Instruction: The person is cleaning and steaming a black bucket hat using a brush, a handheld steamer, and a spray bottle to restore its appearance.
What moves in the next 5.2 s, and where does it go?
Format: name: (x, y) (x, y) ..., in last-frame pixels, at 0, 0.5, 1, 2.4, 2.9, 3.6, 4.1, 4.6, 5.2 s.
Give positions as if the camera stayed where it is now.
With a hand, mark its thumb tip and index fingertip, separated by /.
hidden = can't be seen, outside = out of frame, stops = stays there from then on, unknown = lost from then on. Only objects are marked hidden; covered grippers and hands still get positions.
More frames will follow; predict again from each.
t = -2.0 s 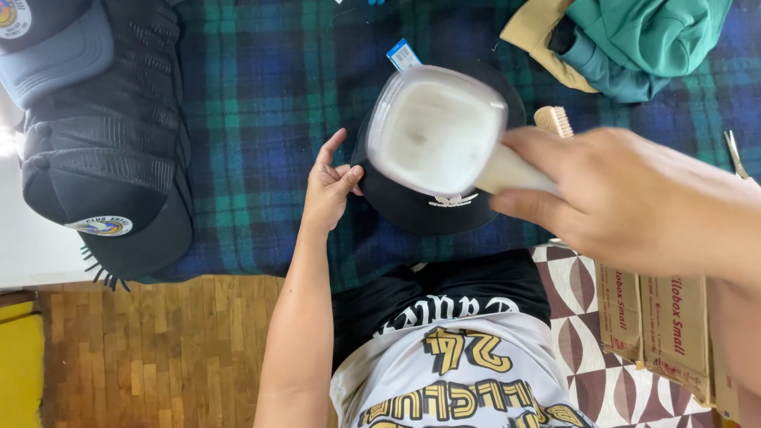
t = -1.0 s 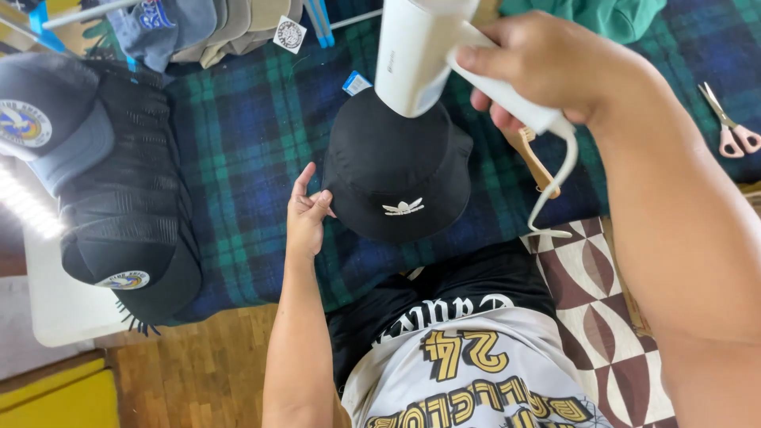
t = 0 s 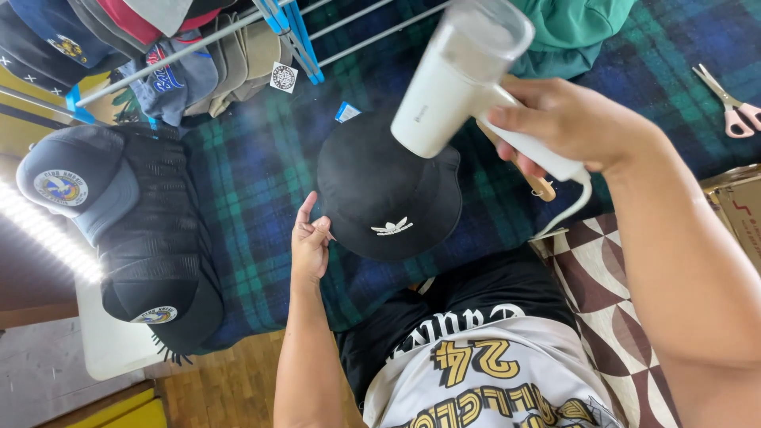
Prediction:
white handheld steamer: (460, 75) (415, 67) (503, 178) (339, 273) (355, 282) (459, 265) (504, 198) (507, 205) (520, 182)
left hand: (326, 218)/(314, 196) (326, 218)/(315, 197) (322, 222)/(309, 204) (335, 241)/(316, 219) (290, 249)/(321, 221) (345, 241)/(333, 230) stops
right hand: (484, 115)/(487, 129) (456, 66)/(453, 94) (499, 227)/(488, 213) (366, 306)/(369, 285) (380, 304)/(379, 289) (447, 276)/(445, 261) (485, 229)/(480, 227) (490, 237)/(486, 234) (502, 220)/(493, 214)

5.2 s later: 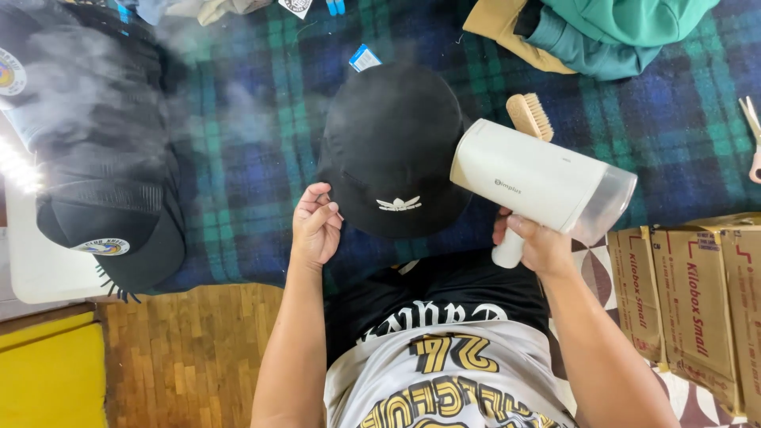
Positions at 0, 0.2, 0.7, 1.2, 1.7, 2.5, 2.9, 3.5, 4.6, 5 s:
white handheld steamer: (541, 182) (508, 225) (432, 109) (375, 71) (483, 55) (473, 261) (397, 284) (471, 271) (528, 92) (535, 109)
right hand: (512, 218)/(503, 209) (499, 233)/(514, 204) (439, 185)/(504, 173) (388, 114)/(440, 87) (504, 79)/(517, 87) (479, 261)/(483, 267) (437, 290)/(428, 280) (489, 272)/(491, 266) (527, 136)/(519, 135) (535, 153)/(521, 154)

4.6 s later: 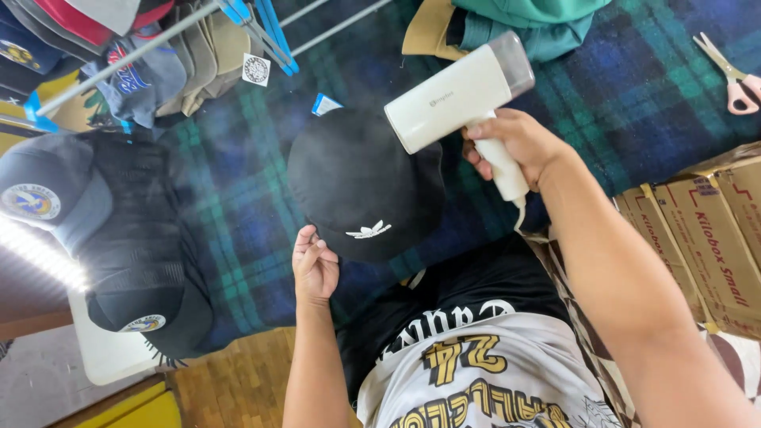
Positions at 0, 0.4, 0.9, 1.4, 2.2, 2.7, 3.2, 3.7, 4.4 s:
white handheld steamer: (459, 95) (472, 107) (486, 191) (439, 245) (279, 295) (279, 325) (281, 325) (280, 327) (273, 317)
wooden brush: (496, 140) (496, 140) (496, 140) (496, 140) (496, 140) (480, 124) (428, 117) (426, 118) (407, 204)
left hand: (323, 246)/(312, 233) (325, 248)/(313, 236) (323, 244)/(309, 232) (328, 251)/(320, 243) (320, 321)/(318, 301) (323, 347)/(311, 320) (327, 346)/(313, 321) (329, 345)/(306, 319) (320, 339)/(293, 308)
right hand: (469, 135)/(466, 134) (484, 148)/(475, 150) (480, 234)/(480, 227) (416, 291)/(424, 291) (419, 241)/(411, 239) (482, 154)/(495, 121) (439, 132)/(439, 104) (439, 136)/(439, 112) (424, 222)/(424, 186)

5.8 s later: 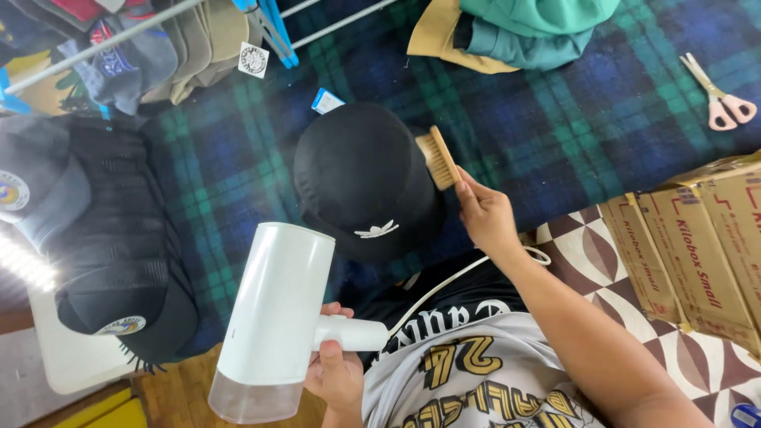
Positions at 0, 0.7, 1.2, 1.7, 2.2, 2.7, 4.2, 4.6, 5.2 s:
white handheld steamer: (274, 321) (288, 321) (285, 322) (285, 345) (279, 348) (330, 303) hidden hidden (413, 277)
wooden brush: (452, 176) (442, 164) (457, 164) (438, 100) (371, 90) (493, 149) (488, 153) stops
white and blue spray can: (749, 396) (749, 396) (749, 396) (749, 396) (749, 396) (749, 396) outside outside (684, 255)
left hand: (329, 340)/(290, 308) (346, 340)/(292, 313) (349, 342)/(289, 318) (350, 354)/(301, 323) (343, 362)/(305, 329) (370, 340)/(351, 285) unknown
right hand: (462, 179)/(457, 166) (458, 175)/(453, 155) (465, 180)/(466, 155) (444, 123)/(443, 93) (380, 95)/(377, 83) (507, 196)/(495, 157) outside outside (664, 279)/(709, 205)

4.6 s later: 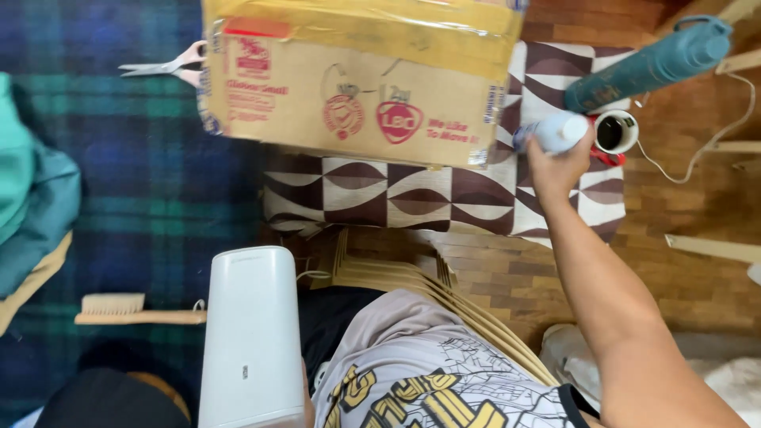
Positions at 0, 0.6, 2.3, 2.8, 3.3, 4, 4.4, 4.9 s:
white handheld steamer: hidden outside hidden hidden hidden (182, 261) (174, 168) (131, 160)
white and blue spray can: (549, 134) (189, 355) (1, 313) (27, 291) (27, 291) (27, 291) (27, 291) (15, 284)
small white spray can cap: (574, 127) (192, 276) outside outside (142, 225) stops
right hand: (531, 140)/(578, 120) (219, 367)/(165, 283) outside outside (153, 242)/(100, 192) (237, 257)/(218, 249) (213, 200)/(213, 207) (179, 173)/(172, 177)

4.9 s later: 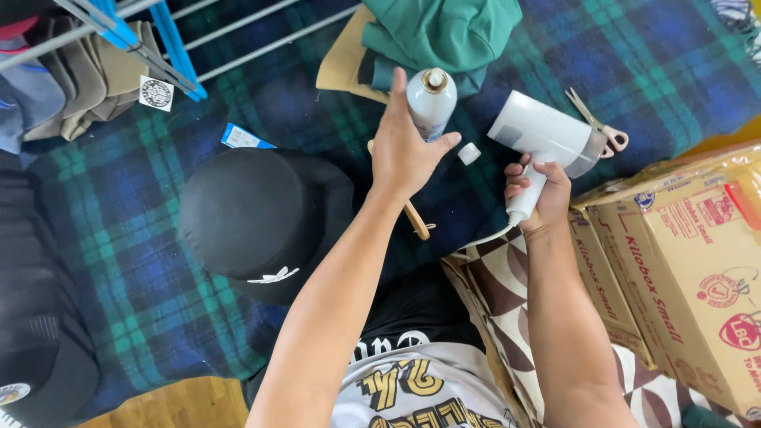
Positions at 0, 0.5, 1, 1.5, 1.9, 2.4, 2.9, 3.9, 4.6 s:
white handheld steamer: (545, 136) (535, 150) (535, 150) (535, 150) (535, 150) (535, 150) (535, 150) hidden hidden
white and blue spray can: (430, 105) (438, 128) (423, 301) (418, 314) (387, 306) (417, 277) (410, 297) (291, 246) (396, 281)
left hand: (457, 135)/(398, 75) (462, 164)/(408, 111) (331, 317)/(314, 273) (214, 270)/(204, 250) (244, 269)/(212, 246) (241, 269)/(207, 246) (239, 270)/(200, 247) (210, 295)/(184, 267) (181, 309)/(171, 275)
right hand: (535, 165)/(524, 159) (489, 201)/(522, 189) (433, 307)/(417, 209) (432, 269)/(404, 201) (374, 288)/(385, 208) (391, 266)/(432, 213) (382, 294)/(409, 248) (219, 249)/(163, 163) (369, 263)/(358, 187)

